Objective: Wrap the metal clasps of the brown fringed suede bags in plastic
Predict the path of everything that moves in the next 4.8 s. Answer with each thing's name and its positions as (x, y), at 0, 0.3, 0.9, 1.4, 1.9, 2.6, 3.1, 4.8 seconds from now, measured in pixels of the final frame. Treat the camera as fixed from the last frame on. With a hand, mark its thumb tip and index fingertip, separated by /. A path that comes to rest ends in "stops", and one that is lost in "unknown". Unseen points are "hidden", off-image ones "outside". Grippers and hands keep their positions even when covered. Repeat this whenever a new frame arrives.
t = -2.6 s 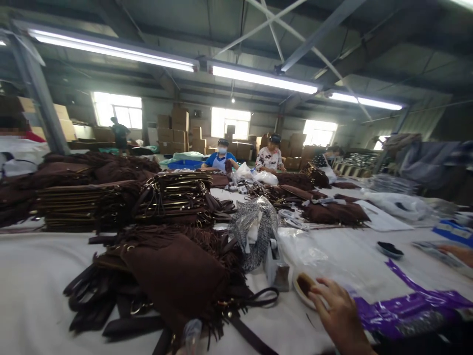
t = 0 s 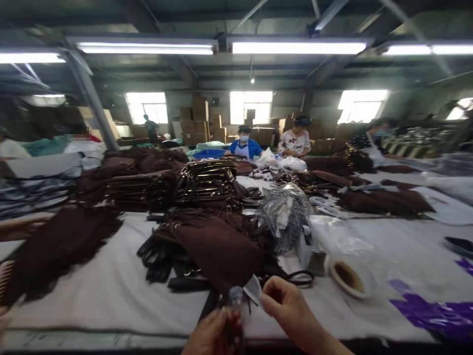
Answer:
brown fringed suede bag: (224, 239) (221, 254) (220, 257) (218, 259) (219, 258) (220, 257) (219, 259) (217, 261)
clear plastic sleeve: (253, 289) (237, 322) outside outside outside outside outside (214, 327)
right hand: (264, 298)/(268, 302) (246, 322)/(246, 328) (241, 323)/(243, 337) (255, 354)/outside outside (248, 351)/outside (231, 326)/(232, 336) (221, 325)/(221, 328)

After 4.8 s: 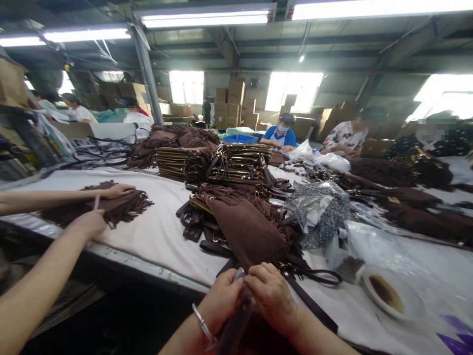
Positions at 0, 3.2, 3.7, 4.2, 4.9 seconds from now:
clear plastic sleeve: (241, 284) hidden (252, 291) (237, 289) (239, 296)

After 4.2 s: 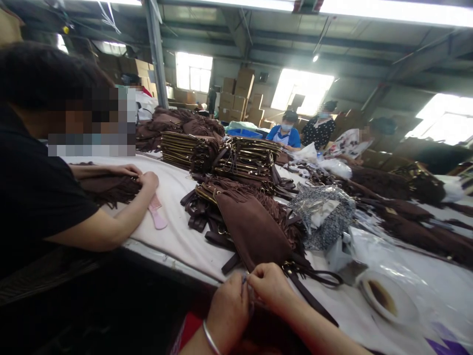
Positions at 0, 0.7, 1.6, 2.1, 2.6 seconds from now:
brown fringed suede bag: (251, 231) (254, 234) (251, 241) stops
clear plastic sleeve: (246, 283) (247, 291) (250, 303) stops
left hand: (244, 282)/(249, 291) (248, 283)/(247, 294) (253, 297)/(249, 315) (247, 307)/(252, 319) (249, 300)/(248, 319)
right hand: (251, 277)/(252, 288) (255, 291)/(252, 291) (254, 307)/(256, 306) (254, 302)/(248, 307) (251, 294)/(239, 294)

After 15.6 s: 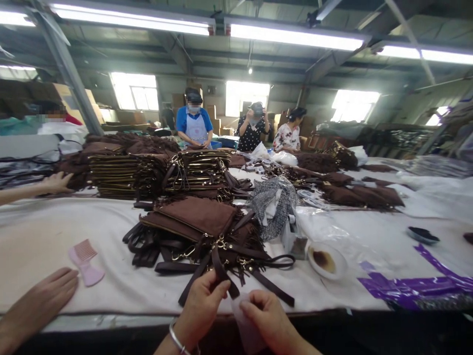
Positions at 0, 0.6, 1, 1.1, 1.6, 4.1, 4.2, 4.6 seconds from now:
clear plastic sleeve: (248, 323) (239, 321) (246, 328) (247, 328) (246, 298) (221, 254) (220, 256) (225, 264)
left hand: (229, 281)/(229, 286) (234, 289)/(236, 292) (224, 251)/(230, 260) (226, 246)/(230, 253) (231, 250)/(232, 251) unknown
right hand: (242, 303)/(249, 316) (237, 306)/(234, 305) (242, 305)/(248, 320) (243, 307)/(250, 323) (236, 264)/(239, 280) (217, 238)/(220, 251) (217, 240)/(221, 253) (224, 290)/(227, 299)

